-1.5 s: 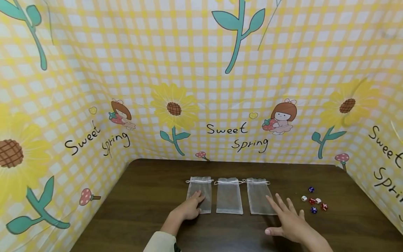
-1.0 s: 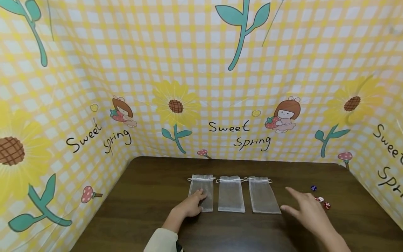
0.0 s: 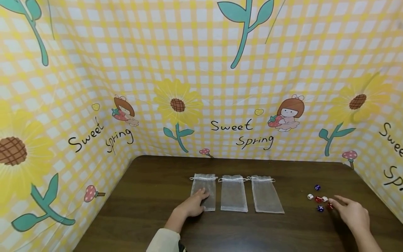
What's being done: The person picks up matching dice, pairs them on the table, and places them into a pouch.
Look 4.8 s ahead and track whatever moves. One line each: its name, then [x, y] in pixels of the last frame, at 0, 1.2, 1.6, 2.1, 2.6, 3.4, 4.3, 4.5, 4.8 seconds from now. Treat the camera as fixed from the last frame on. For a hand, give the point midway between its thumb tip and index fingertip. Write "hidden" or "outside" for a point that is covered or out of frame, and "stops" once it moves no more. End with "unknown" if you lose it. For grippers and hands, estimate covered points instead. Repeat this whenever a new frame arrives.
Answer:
red die: [331, 206] [329, 200] [319, 191] [300, 189] [281, 190] [255, 208] [245, 224] stops
right hand: [323, 194] [318, 196] [311, 187] [291, 187] [271, 188] [245, 205] [236, 221] [236, 221] [239, 217]

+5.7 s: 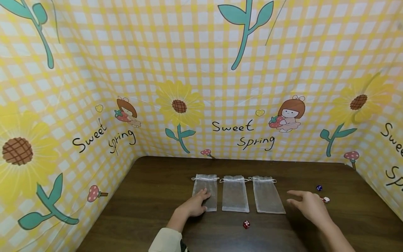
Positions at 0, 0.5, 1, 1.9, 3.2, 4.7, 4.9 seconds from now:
red die: hidden hidden [320, 199] [316, 194] [266, 205] [255, 217] [256, 217]
right hand: [278, 195] [300, 191] [308, 195] [304, 192] [256, 204] [246, 215] [246, 216]

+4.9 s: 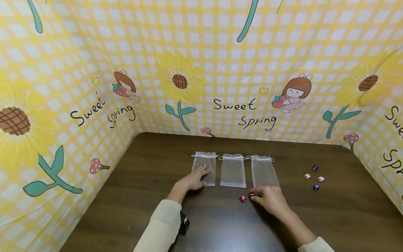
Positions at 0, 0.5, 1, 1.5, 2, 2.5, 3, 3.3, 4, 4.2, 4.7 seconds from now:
sheer white drawstring pouch: [204, 169] [204, 169] [204, 169] [204, 169] [204, 168] [207, 164] [226, 170] [234, 176] [239, 187] [240, 188] [244, 187]
right hand: [243, 194] [243, 194] [243, 194] [244, 192] [245, 191] [245, 188] [243, 180] [243, 176] [240, 181] [241, 181] [246, 179]

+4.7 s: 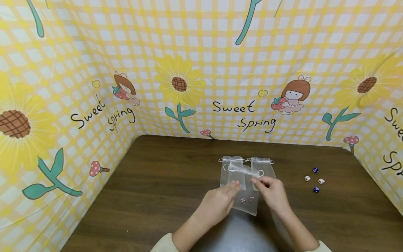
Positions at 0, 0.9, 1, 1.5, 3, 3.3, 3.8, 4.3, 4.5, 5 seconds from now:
red die: [252, 199] [252, 199] [252, 199] [252, 199] [251, 199] [251, 199] [255, 189] [253, 176] [251, 173] [238, 177]
sheer white drawstring pouch: [243, 189] [241, 194] [241, 194] [240, 191] [224, 184] [224, 184] [225, 185] [225, 186] [226, 186] [228, 188]
left hand: [230, 189] [222, 179] [222, 179] [223, 181] [213, 173] [213, 173] [214, 173] [214, 175] [215, 175] [218, 176]
right hand: [245, 181] [240, 194] [240, 194] [240, 189] [245, 198] [245, 198] [248, 188] [247, 177] [245, 174] [233, 178]

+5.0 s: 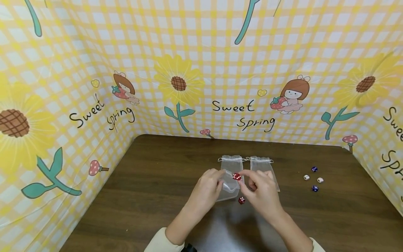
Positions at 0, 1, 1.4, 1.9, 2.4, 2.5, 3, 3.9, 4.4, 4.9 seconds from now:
red die: [241, 200] [241, 200] [241, 200] [241, 200] [241, 200] [241, 200] [242, 201] [246, 185] [244, 175] [234, 181]
red die: [237, 176] [222, 191] [217, 190] [217, 191] [217, 191] [217, 191] [218, 193] [220, 195] [222, 197] [226, 199]
sheer white drawstring pouch: [227, 187] [224, 182] [222, 180] [222, 181] [222, 182] [222, 182] [223, 183] [224, 185] [226, 186] [229, 189]
right hand: [232, 177] [229, 178] [231, 180] [233, 184] [233, 192] [233, 194] [234, 201] [239, 185] [237, 176] [228, 180]

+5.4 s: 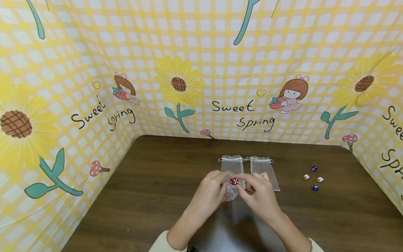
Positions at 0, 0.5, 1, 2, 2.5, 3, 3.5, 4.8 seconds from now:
red die: [234, 181] [232, 191] [230, 201] [227, 199] [241, 198] [245, 198] [243, 200] [242, 195]
red die: [227, 197] [224, 198] [225, 201] [224, 199] [238, 200] [241, 199] [239, 200] [238, 198]
left hand: [221, 177] [220, 178] [221, 178] [219, 178] [221, 181] [213, 183] [211, 181] [197, 175]
right hand: [228, 181] [228, 180] [231, 177] [236, 184] [244, 180] [251, 177] [257, 175] [274, 177]

